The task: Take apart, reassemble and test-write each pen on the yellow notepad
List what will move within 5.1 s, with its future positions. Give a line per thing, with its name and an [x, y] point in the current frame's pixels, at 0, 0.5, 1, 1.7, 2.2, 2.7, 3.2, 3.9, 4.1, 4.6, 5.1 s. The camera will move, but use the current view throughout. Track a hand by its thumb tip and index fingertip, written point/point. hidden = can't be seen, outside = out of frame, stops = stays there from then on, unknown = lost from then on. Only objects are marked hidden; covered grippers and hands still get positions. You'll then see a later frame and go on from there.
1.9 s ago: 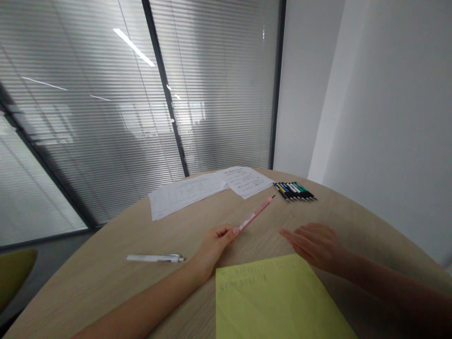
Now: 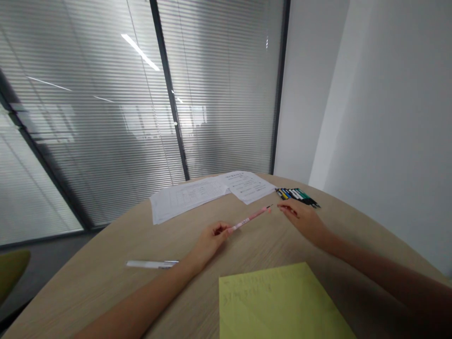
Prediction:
pink pen: [249, 219] [252, 224] [255, 229] [243, 212] [249, 224] [253, 230] [254, 231] [254, 232] stops
pink pen tip cone: [270, 210] [270, 210] [270, 210] [277, 216] [281, 220] [282, 223] [281, 224] [279, 226] [278, 230] [278, 230] hidden
small pen spring: [278, 205] [280, 212] [278, 221] hidden hidden hidden hidden hidden hidden hidden hidden
left hand: [234, 229]/[233, 233] [236, 233]/[235, 237] [238, 236]/[237, 239] [231, 224]/[228, 230] [235, 232]/[232, 237] [236, 237]/[234, 241] stops
right hand: [283, 209]/[278, 209] [288, 215]/[281, 213] [285, 221]/[279, 221] [271, 210]/[266, 207] [280, 218]/[279, 218] [280, 223]/[280, 223] [280, 225]/[281, 224] [279, 227]/[277, 228] [278, 229]/[277, 231] stops

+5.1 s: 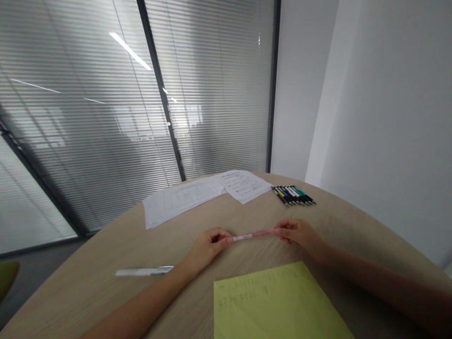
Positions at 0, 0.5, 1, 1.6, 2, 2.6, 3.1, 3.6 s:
right hand: [274, 230]/[274, 234] [276, 229]/[273, 231] [276, 231]/[274, 234] [276, 233]/[273, 231] [276, 234]/[275, 237] [276, 234]/[279, 242] [277, 233]/[276, 237] [277, 233]/[275, 236]

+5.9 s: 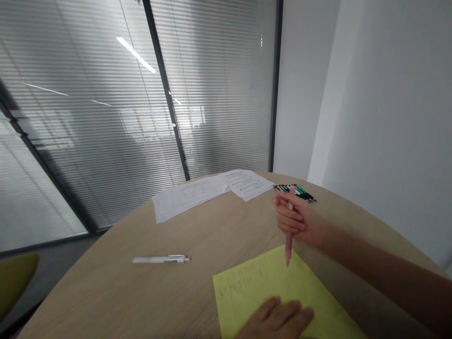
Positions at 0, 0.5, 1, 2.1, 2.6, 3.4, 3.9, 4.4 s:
pink pen: [290, 229] [282, 238] [297, 244] [290, 248] [289, 247] [298, 251] [290, 243] [304, 219]
left hand: outside/[314, 323] outside/[314, 319] outside/[310, 316] outside/[320, 335] outside/[321, 338] outside/[320, 335] outside/[322, 338] outside/[317, 329]
right hand: [276, 193]/[276, 204] [263, 237]/[267, 243] [259, 251]/[267, 258] [262, 256]/[273, 260] [264, 257]/[273, 261] [269, 236]/[265, 232] [278, 229]/[285, 237] [277, 219]/[280, 234]

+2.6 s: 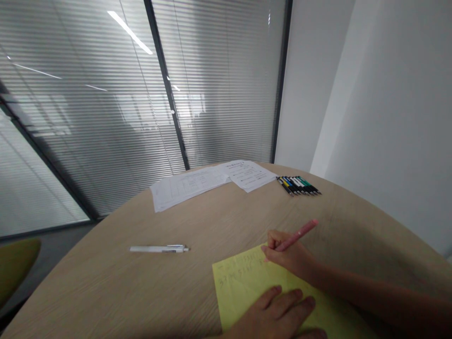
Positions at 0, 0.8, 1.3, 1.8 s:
pink pen: [292, 240] [301, 244] [293, 236] [310, 212]
left hand: outside/[323, 331] outside/[322, 328] outside/[324, 331] outside/[320, 322]
right hand: [265, 249]/[275, 253] [271, 228]/[266, 224] [281, 221]/[288, 230] [281, 211]/[283, 227]

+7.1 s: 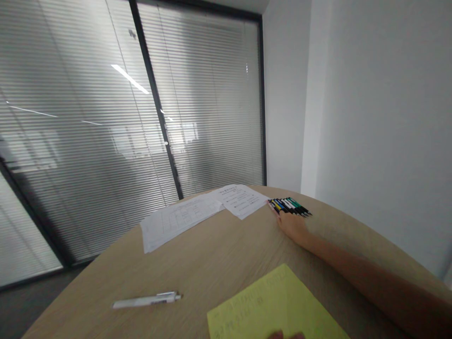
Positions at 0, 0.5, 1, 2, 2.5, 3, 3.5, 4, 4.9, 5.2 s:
white pen: [148, 300] [148, 300] [148, 300] [191, 246] [192, 243] [187, 241] [194, 243] [230, 239] [243, 236] [243, 236]
right hand: [279, 216]/[282, 219] [280, 217]/[283, 218] [280, 218]/[282, 216] [278, 218]/[279, 218] [278, 218]/[279, 217] [278, 219]/[280, 218] [279, 218]/[281, 218] [244, 232]/[243, 254] [258, 221]/[266, 234] [258, 225]/[266, 236]

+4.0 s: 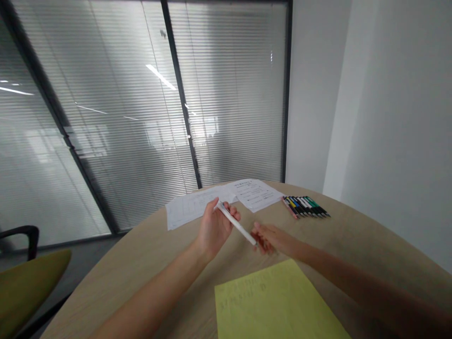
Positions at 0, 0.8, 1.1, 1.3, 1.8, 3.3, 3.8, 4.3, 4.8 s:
white pen: [237, 224] [252, 225] [252, 226] [251, 226] [248, 226] stops
left hand: [221, 198]/[226, 208] [241, 233]/[243, 236] [238, 226]/[240, 242] [235, 222]/[240, 241] [232, 220]/[236, 236] stops
right hand: [254, 223]/[252, 243] [269, 214]/[277, 228] [269, 218]/[276, 230] [270, 218]/[274, 231] [268, 220]/[270, 230] [263, 227]/[263, 223] [263, 227]/[261, 223] [265, 223]/[262, 223] [266, 228]/[262, 223]

